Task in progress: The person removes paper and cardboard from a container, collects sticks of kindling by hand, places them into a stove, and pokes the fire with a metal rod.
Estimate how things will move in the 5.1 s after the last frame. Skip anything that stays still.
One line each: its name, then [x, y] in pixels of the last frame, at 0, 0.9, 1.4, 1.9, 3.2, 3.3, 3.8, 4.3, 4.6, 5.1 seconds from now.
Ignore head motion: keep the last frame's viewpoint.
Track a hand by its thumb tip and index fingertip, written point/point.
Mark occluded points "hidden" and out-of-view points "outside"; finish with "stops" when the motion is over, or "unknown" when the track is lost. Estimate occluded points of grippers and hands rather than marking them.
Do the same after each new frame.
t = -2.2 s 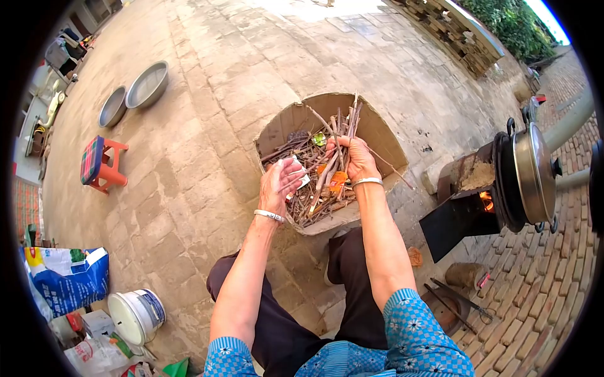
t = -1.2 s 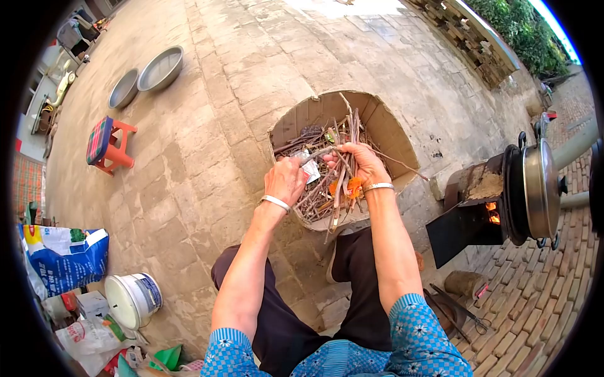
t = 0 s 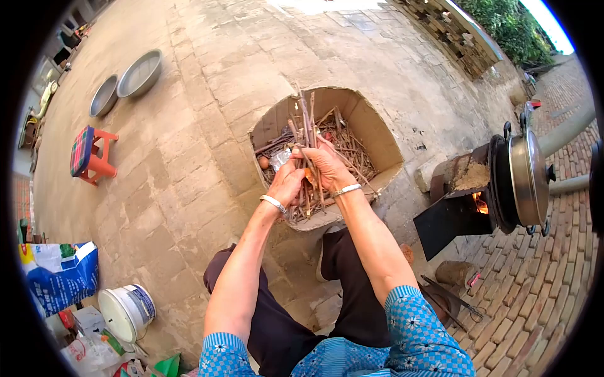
bundle of kindling sticks: [310, 156] [309, 143] [316, 153] [330, 144] [310, 168] [322, 160] [342, 142] [344, 144] [365, 143] [341, 154]
long thin twig: hidden hidden hidden hidden [252, 153] [252, 138] [294, 179] [270, 163] [256, 159] [284, 160]
orange plastic wrapper: [311, 176] [333, 171] [343, 169] [329, 161] [323, 186] [327, 182] [308, 163] [292, 161] [284, 158] [295, 175]
left hand: [303, 171]/[305, 175] [325, 174]/[332, 156] [304, 150]/[309, 140] [317, 161]/[324, 145] [248, 156]/[251, 140] [242, 154]/[241, 141] [296, 163]/[304, 168] [292, 159]/[288, 156] [275, 154]/[272, 151] [290, 149]/[296, 152]
right hand: [299, 146]/[299, 140] [302, 152]/[312, 150] [311, 149]/[310, 147] [332, 133]/[326, 133] [307, 177]/[294, 158] [319, 165]/[310, 151] [348, 134]/[331, 121] [348, 133]/[335, 124] [364, 129]/[360, 124] [333, 143]/[335, 141]

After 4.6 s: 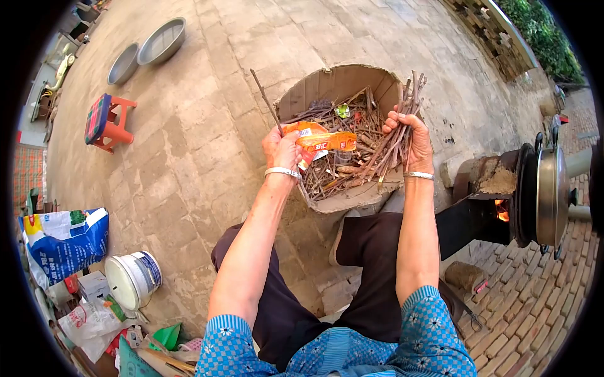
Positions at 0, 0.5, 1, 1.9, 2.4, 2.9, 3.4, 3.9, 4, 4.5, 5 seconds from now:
bundle of kindling sticks: [401, 130] [374, 138] [350, 141] [331, 136] [327, 137] [306, 135] [306, 136] [283, 128] [281, 127] [292, 131] [305, 139]
long thin twig: [281, 134] [311, 137] hidden hidden hidden hidden hidden hidden hidden hidden hidden
orange plastic wrapper: [319, 139] [314, 167] stops
left hand: [302, 130]/[299, 127] [320, 126]/[325, 130] [348, 147]/[347, 130] [334, 148]/[329, 122] [343, 144]/[332, 131] [319, 138]/[316, 131] [318, 147]/[312, 133] [292, 139]/[294, 125] [294, 139]/[295, 125] [300, 133]/[301, 125] [315, 135]/[311, 128]
right hand: [402, 115]/[398, 108] [367, 125]/[369, 123] [340, 130]/[341, 124] [329, 132]/[331, 129] [319, 131]/[323, 130] [313, 137]/[312, 138] [308, 174]/[308, 143] [291, 180]/[306, 137] [288, 176]/[302, 132] [303, 171]/[303, 126] [307, 167]/[307, 138]

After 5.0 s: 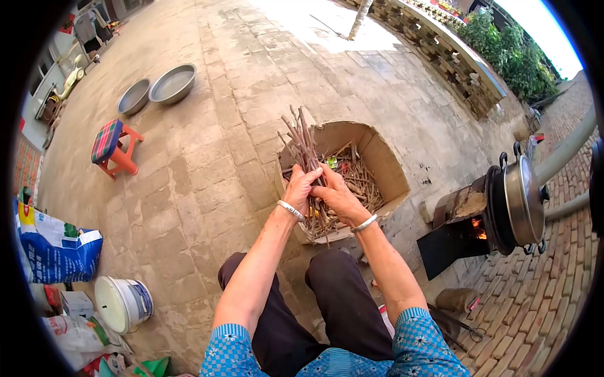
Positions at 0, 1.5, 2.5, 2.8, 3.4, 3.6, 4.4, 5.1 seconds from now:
bundle of kindling sticks: [311, 172] [461, 245] [463, 239] stops
metal poker rod: [441, 328] [441, 328] [441, 328] [437, 328] [453, 319] [461, 294] [473, 265] [469, 268]
left hand: [319, 168]/[315, 165] [318, 188]/[316, 186] [304, 193]/[304, 195] [313, 201]/[312, 202] [312, 192]/[314, 191] [302, 194]/[304, 193] [297, 195]/[297, 192] [303, 197]/[302, 194]
right hand: [314, 189]/[313, 170] [471, 246]/[464, 243] [464, 349]/[468, 345] [458, 347]/[459, 346] [449, 360]/[448, 365] [453, 327]/[449, 331] [473, 280]/[468, 284] [471, 285]/[467, 290]

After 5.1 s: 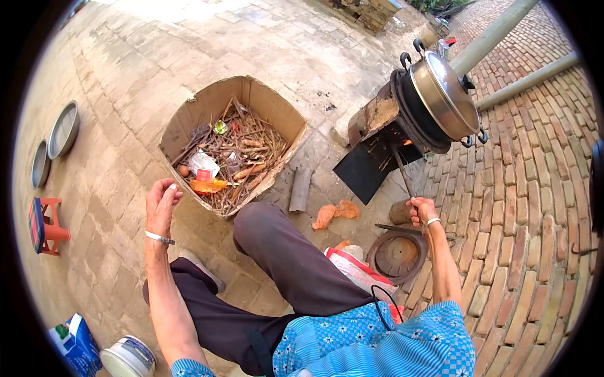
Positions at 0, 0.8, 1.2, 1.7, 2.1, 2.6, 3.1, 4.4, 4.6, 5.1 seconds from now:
metal poker rod: [405, 179] [399, 177] [398, 178] [391, 188] [394, 187] [397, 187] [401, 169] [396, 194] [393, 194] [404, 171]
right hand: [413, 197]/[411, 204] [405, 193]/[403, 200] [407, 194]/[400, 201] [395, 201]/[389, 207] unknown

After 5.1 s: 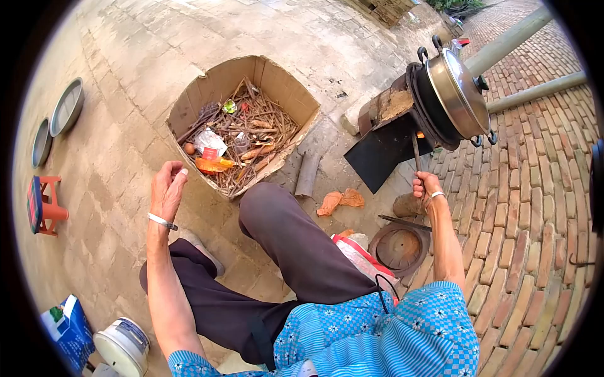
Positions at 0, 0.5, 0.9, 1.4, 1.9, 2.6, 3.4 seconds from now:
metal poker rod: [417, 162] [371, 225] [370, 228] [369, 230] [374, 224] [387, 211] [402, 194]
black metal stove door: [369, 163] [369, 163] [369, 163] [374, 160] [380, 158] [387, 155] [396, 141]
right hand: [419, 172]/[417, 174] [389, 267]/[389, 266] [376, 257]/[376, 264] [371, 261]/[370, 271] [374, 262]/[373, 273] [386, 249]/[384, 261] [399, 226]/[398, 236]

